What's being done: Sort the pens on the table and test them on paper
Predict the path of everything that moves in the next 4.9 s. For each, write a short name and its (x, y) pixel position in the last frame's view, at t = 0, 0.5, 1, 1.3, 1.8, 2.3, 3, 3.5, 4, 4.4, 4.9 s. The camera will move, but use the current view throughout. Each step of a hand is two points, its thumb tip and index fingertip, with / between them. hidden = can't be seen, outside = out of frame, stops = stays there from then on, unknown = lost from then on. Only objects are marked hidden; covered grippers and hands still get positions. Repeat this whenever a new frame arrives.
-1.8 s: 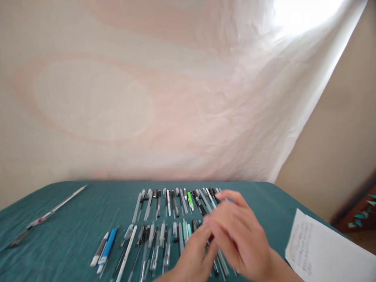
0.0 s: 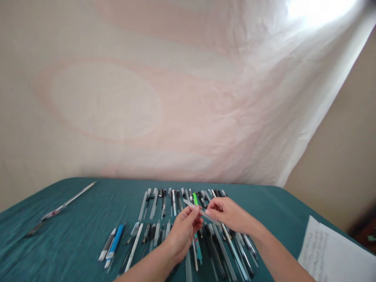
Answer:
translucent pen barrel: (200, 211) (196, 210) (192, 208) (182, 206) (181, 206) (182, 207) (192, 206) stops
thin ink refill: hidden (229, 198) (233, 201) (226, 194) (221, 214) (213, 213) hidden hidden hidden hidden hidden
left hand: (198, 208)/(202, 210) (195, 207)/(197, 209) (190, 206)/(193, 207) (182, 204)/(184, 206) (181, 204)/(183, 206) (185, 204)/(188, 208) (191, 206)/(193, 205) (193, 208)/(194, 207) stops
right hand: (208, 211)/(210, 215) (233, 204)/(235, 207) (237, 204)/(239, 210) (232, 197)/(233, 202) (228, 215)/(231, 219) (224, 214)/(227, 218) (222, 191)/(218, 192) (235, 203)/(227, 196) unknown

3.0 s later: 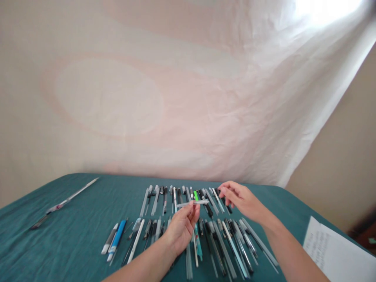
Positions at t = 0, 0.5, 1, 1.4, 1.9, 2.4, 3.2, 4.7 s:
small black pen end plug: hidden hidden hidden hidden (229, 196) (210, 206) (210, 206) (207, 204)
right hand: (223, 189)/(219, 191) (236, 201)/(227, 194) unknown

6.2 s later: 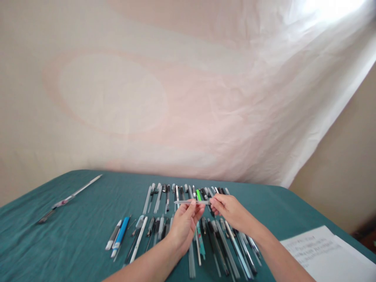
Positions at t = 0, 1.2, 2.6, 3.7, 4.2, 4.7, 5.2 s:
translucent pen barrel: (193, 202) (199, 205) (209, 211) (268, 207) (297, 219) (304, 221) (305, 223)
left hand: (195, 202)/(195, 202) (201, 205)/(201, 205) (213, 214)/(213, 213) outside outside/(247, 265) outside/(251, 267) outside/(251, 267)
right hand: (212, 201)/(214, 209) (217, 207)/(220, 219) (265, 216)/(261, 217) (260, 211)/(253, 214) (281, 218)/(280, 219) (287, 222)/(290, 227) (288, 223)/(291, 229)

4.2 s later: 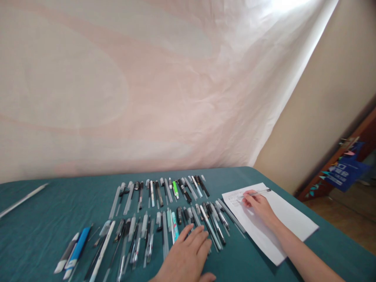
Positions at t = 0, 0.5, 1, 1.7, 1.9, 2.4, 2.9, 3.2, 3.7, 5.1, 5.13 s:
translucent pen barrel: (256, 193) (261, 194) (262, 195) (261, 194) (262, 195) (237, 185) (208, 178) (212, 183) (197, 229) (201, 239) (201, 239)
translucent pen cap: (203, 178) (203, 178) (203, 178) (203, 178) (203, 178) (203, 178) (203, 177) (208, 180) (184, 212) (180, 214) (180, 214)
left hand: outside/(215, 244) (217, 279)/(218, 245) (215, 279)/(218, 245) (215, 279)/(218, 245) (215, 279)/(218, 245) (211, 264)/(209, 236) (196, 239)/(199, 227) (193, 229)/(200, 216) (185, 213)/(186, 211) (175, 204)/(177, 211) (175, 204)/(177, 212)
right hand: (245, 195)/(244, 196) (250, 197)/(251, 201) (250, 198)/(252, 202) (251, 198)/(252, 201) (251, 198)/(253, 202) (230, 184)/(226, 184) (204, 178)/(203, 175) (208, 184)/(206, 181) (189, 217)/(181, 212) (190, 230)/(186, 227) (191, 230)/(186, 227)

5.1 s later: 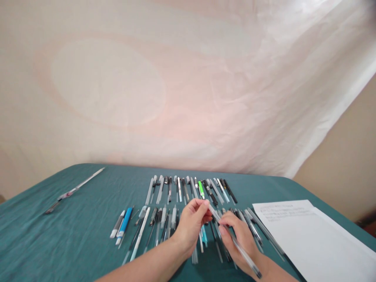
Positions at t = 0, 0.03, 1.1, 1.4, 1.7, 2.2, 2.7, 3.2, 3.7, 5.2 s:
translucent pen barrel: (236, 243) (236, 243) (212, 211) (218, 223) (221, 228) (225, 235) (222, 232) (233, 194) (258, 191) (254, 189)
translucent pen cap: (213, 211) (213, 211) (197, 197) (203, 203) (206, 205) (209, 208) (207, 207) (222, 178) (248, 180) (245, 180)
white paper with writing: (313, 241) (313, 241) (313, 241) (313, 241) (329, 251) (353, 265) (361, 255) stops
left hand: (208, 201)/(209, 208) (208, 201)/(209, 209) (193, 190)/(194, 193) (199, 194)/(199, 197) (203, 197)/(204, 201) (206, 199)/(206, 204) (203, 199)/(204, 203) (207, 204)/(209, 194) (211, 227)/(223, 218) (209, 203)/(207, 195)
right hand: (223, 230)/(219, 226) (223, 230)/(219, 226) (228, 226)/(220, 222) (264, 201)/(254, 198) (276, 207)/(273, 208) (287, 219)/(286, 221) (231, 241)/(230, 245) (239, 206)/(238, 207) (259, 194)/(260, 197) (227, 194)/(225, 189)

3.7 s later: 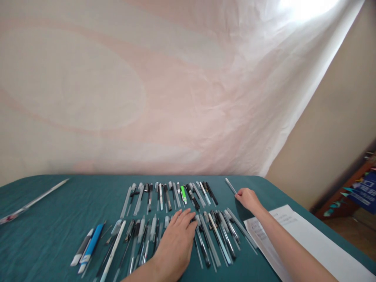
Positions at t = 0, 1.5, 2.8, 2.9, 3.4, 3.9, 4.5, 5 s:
black pen barrel: (212, 194) (210, 201) (189, 230) stops
black ink refill: hidden hidden (212, 186) (210, 181) (203, 182) (200, 189) hidden hidden
left hand: (191, 235)/(203, 224) (189, 211)/(188, 202) (192, 212)/(196, 209) (194, 214)/(197, 209) (198, 220)/(202, 210) stops
right hand: (237, 195)/(238, 198) (208, 199)/(206, 194) (212, 189)/(211, 191) (209, 185)/(207, 182) (202, 188)/(200, 187) (204, 189)/(201, 192) (212, 196)/(205, 190) (211, 194)/(208, 196)

